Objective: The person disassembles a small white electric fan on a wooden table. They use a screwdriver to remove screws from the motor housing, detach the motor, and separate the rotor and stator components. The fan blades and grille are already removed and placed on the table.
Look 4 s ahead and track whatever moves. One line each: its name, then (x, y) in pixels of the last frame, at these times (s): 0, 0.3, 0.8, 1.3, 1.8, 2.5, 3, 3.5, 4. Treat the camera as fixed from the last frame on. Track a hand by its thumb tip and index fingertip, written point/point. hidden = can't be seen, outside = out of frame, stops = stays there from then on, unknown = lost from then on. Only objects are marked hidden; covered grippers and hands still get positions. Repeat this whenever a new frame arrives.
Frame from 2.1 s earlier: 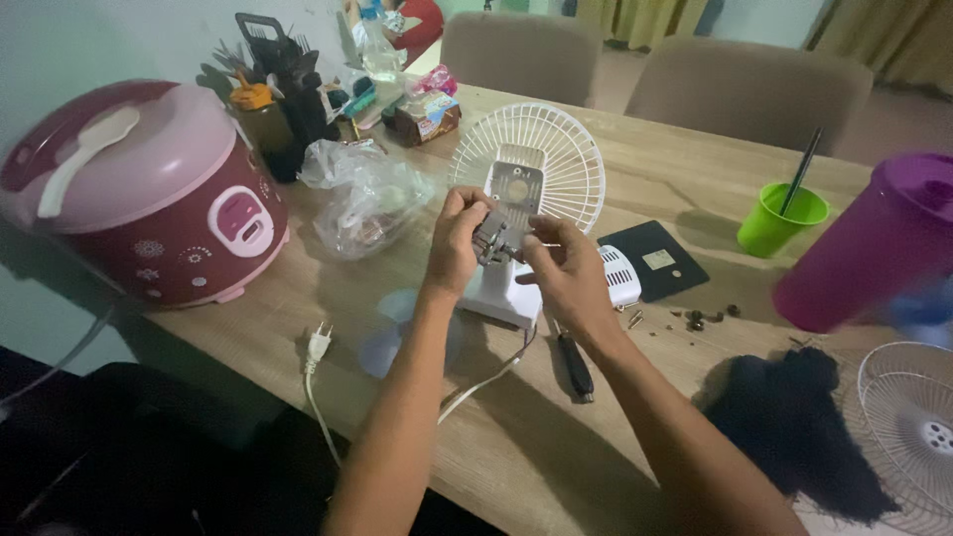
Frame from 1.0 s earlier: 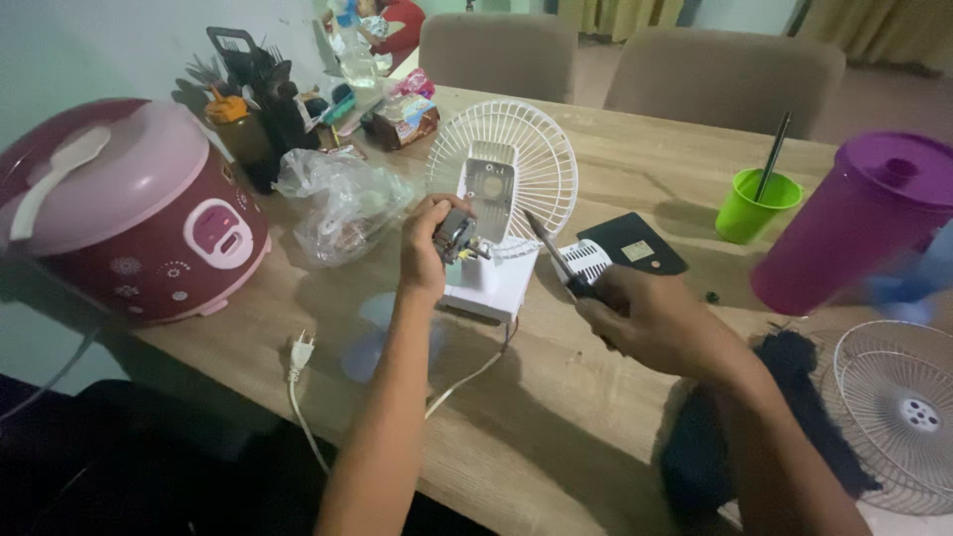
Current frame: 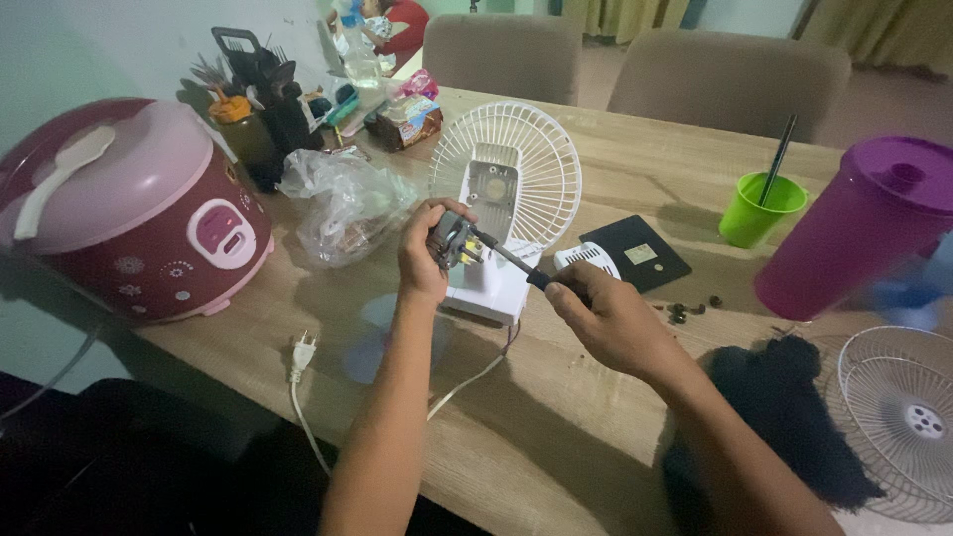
black-handled screwdriver: (539, 278) (537, 279) (538, 277) (540, 278) (541, 273) (530, 273) (584, 313) (562, 331) (538, 325)
left hand: (432, 211)/(456, 208) (431, 211)/(456, 210) (434, 212)/(455, 210) (435, 212)/(457, 211) (438, 211)/(460, 212) (426, 210)/(435, 205) (423, 211)/(446, 208) (411, 223)/(424, 214) (407, 237)/(423, 223)
right hand: (554, 294)/(557, 296) (551, 291)/(555, 296) (557, 291)/(559, 303) (558, 282)/(558, 307) (544, 293)/(563, 279) (534, 297)/(542, 274) (599, 330)/(603, 325) (572, 349)/(587, 340) (540, 356)/(558, 321)

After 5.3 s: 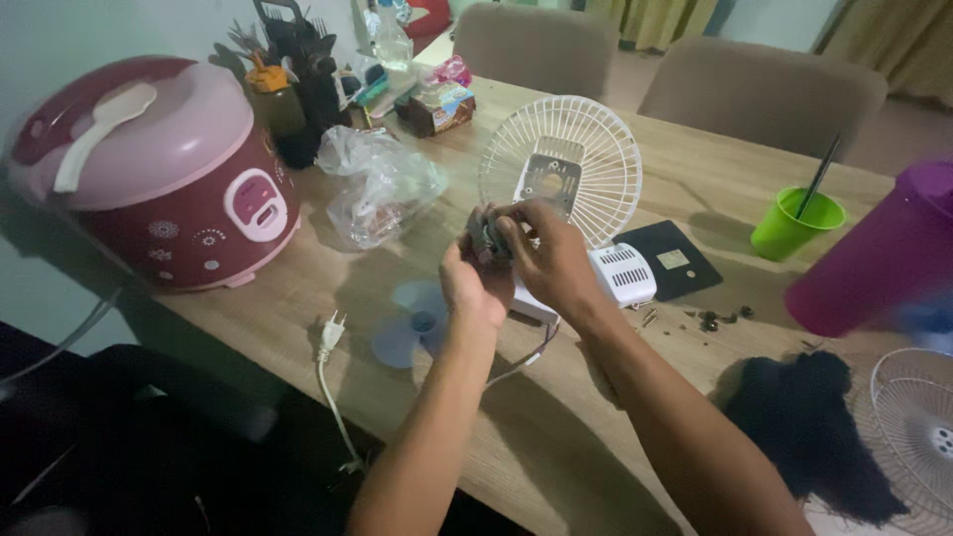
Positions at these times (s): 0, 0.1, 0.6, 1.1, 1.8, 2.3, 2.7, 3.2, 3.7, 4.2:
small metal fan motor: (488, 234) (489, 233) (518, 226) (527, 228) stops
left hand: (465, 233)/(482, 204) (459, 241)/(479, 210) (432, 242)/(455, 235) (464, 210)/(472, 218) (491, 248)/(498, 235) (491, 244)/(497, 240) (496, 240)/(499, 238) (496, 250)/(505, 245) (486, 248)/(508, 239) (490, 249)/(505, 246)
right hand: (503, 225)/(503, 212) (507, 223)/(507, 211) (547, 216)/(539, 217) (560, 221)/(547, 218) (560, 222)/(547, 223) stops

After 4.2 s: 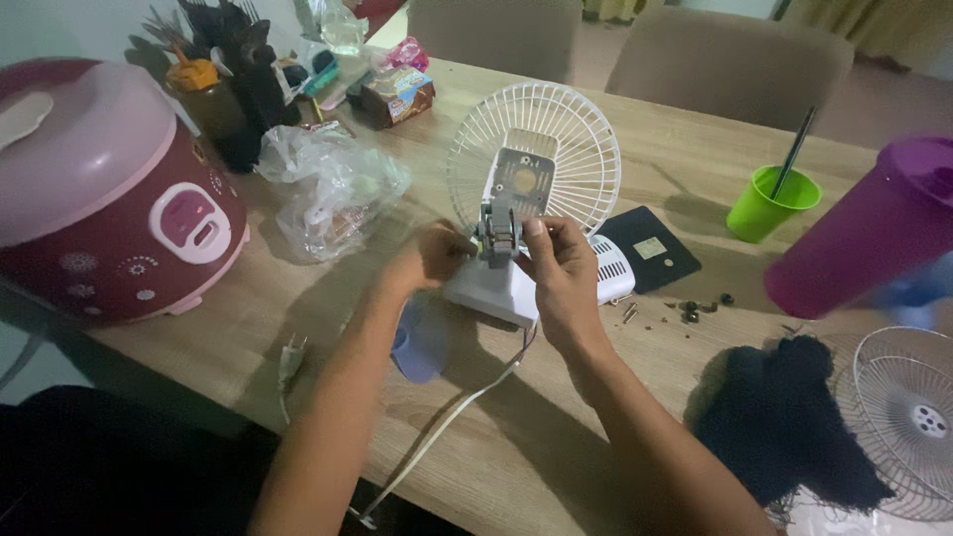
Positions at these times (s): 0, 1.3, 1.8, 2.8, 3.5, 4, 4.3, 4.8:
small metal fan motor: (497, 234) (493, 244) (501, 240) (509, 241) (483, 268) stops
white power cord with plug: (469, 398) hidden (463, 402) (493, 391) stops
left hand: (459, 255)/(475, 250) (578, 340)/(579, 325) (603, 332)/(600, 318) (497, 282)/(456, 250) (449, 254)/(473, 245) (449, 260)/(473, 256) (451, 261)/(470, 257) (458, 261)/(469, 265)
right hand: (534, 227)/(522, 231) (525, 232)/(519, 238) (534, 229)/(523, 235) (544, 234)/(531, 240) (498, 286)/(504, 268) (487, 299)/(497, 272) stops

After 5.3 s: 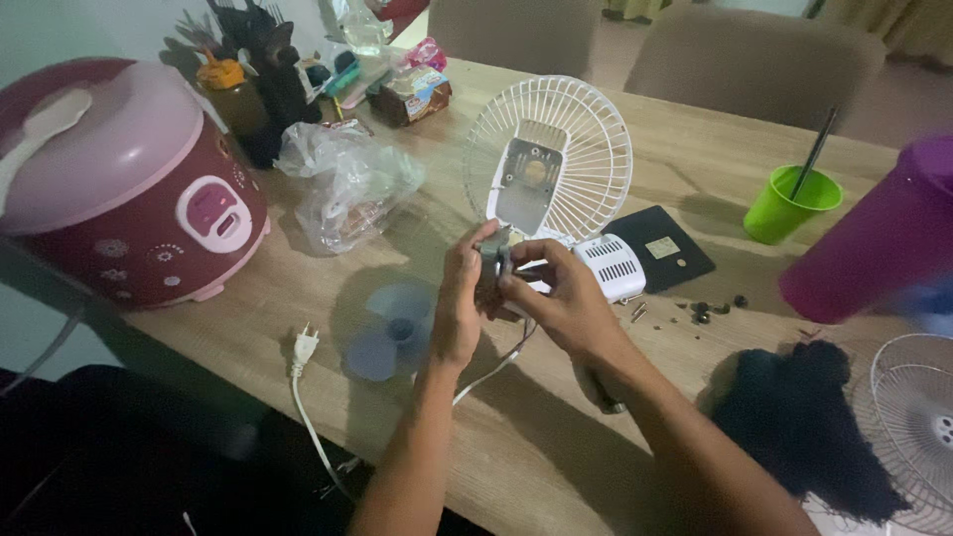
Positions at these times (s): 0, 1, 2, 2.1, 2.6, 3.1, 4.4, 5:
small metal fan motor: (493, 262) (514, 258) (530, 257) (534, 258) (539, 259) (550, 258) (534, 263) (517, 258)
left hand: (462, 255)/(489, 228) (526, 296)/(504, 221) (532, 298)/(510, 225) (536, 296)/(513, 224) (539, 296)/(520, 223) (553, 296)/(531, 224) (533, 306)/(516, 229) (505, 287)/(497, 235)
right hand: (502, 284)/(508, 255) (540, 275)/(533, 226) (559, 267)/(540, 223) (564, 266)/(544, 221) (567, 268)/(549, 226) (579, 269)/(558, 225) (564, 267)/(547, 253) (539, 272)/(534, 264)

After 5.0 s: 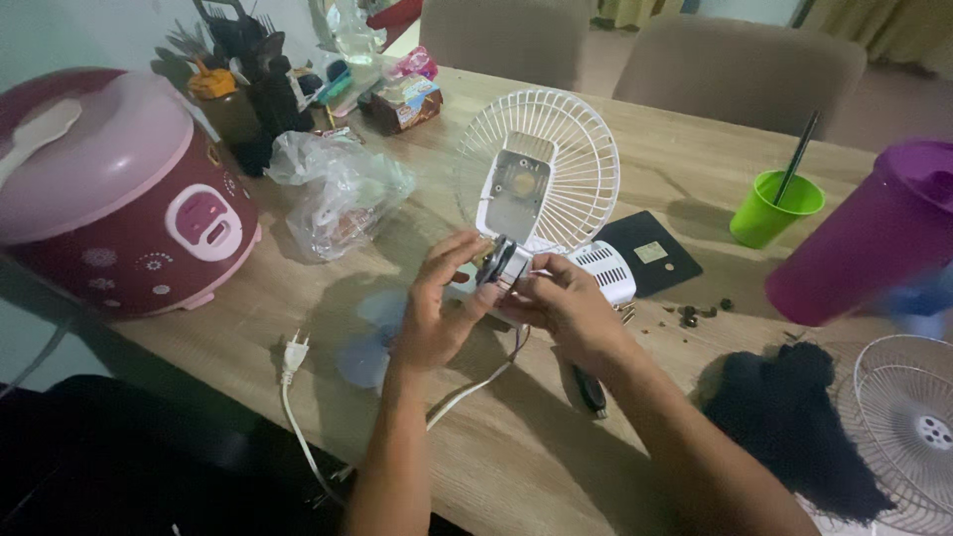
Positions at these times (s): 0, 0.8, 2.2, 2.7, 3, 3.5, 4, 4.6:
small metal fan motor: (503, 264) (489, 258) (499, 268) (492, 266) (491, 264) (504, 267) (504, 269) (483, 261)
long motor screw: hidden hidden hidden hidden (565, 279) (608, 332) (606, 332) hidden
left hand: (491, 293)/(482, 241) (482, 272)/(479, 238) (493, 277)/(490, 247) (480, 274)/(479, 245) (478, 272)/(480, 244) (500, 279)/(495, 247) (502, 278)/(496, 247) (459, 267)/(466, 246)
right hand: (526, 277)/(521, 269) (529, 262)/(511, 265) (535, 284)/(540, 283) (520, 275)/(529, 270) (563, 290)/(567, 274) (620, 337)/(622, 321) (614, 339)/(618, 328) (506, 323)/(512, 300)

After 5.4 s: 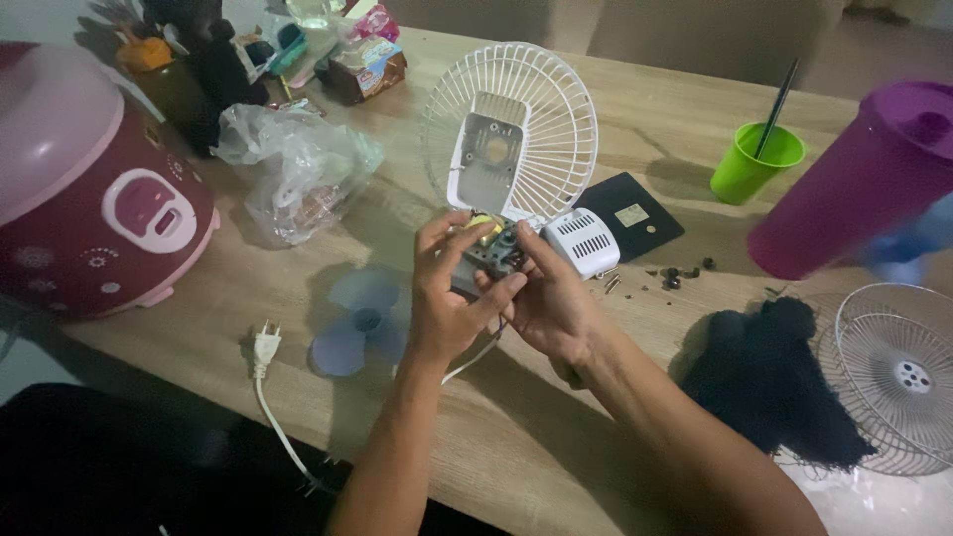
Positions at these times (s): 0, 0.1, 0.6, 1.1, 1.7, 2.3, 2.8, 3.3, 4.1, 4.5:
small metal fan motor: (493, 247) (491, 253) (479, 233) (482, 231) (489, 231) (474, 224) stops
left hand: (516, 280)/(489, 229) (514, 280)/(490, 231) (470, 245)/(461, 222) (473, 248)/(459, 223) (497, 256)/(467, 227) (452, 241)/(443, 228) (463, 244)/(451, 232) (444, 239)/(438, 230) (460, 248)/(450, 230) (458, 248)/(443, 230)
right hand: (525, 226)/(490, 238) (526, 227)/(489, 240) (504, 266)/(483, 258) (497, 255)/(477, 255) (504, 263)/(497, 246) (491, 264)/(477, 258) (490, 255)/(474, 249) (492, 262)/(473, 261) (492, 261)/(476, 267) (506, 269)/(496, 272)

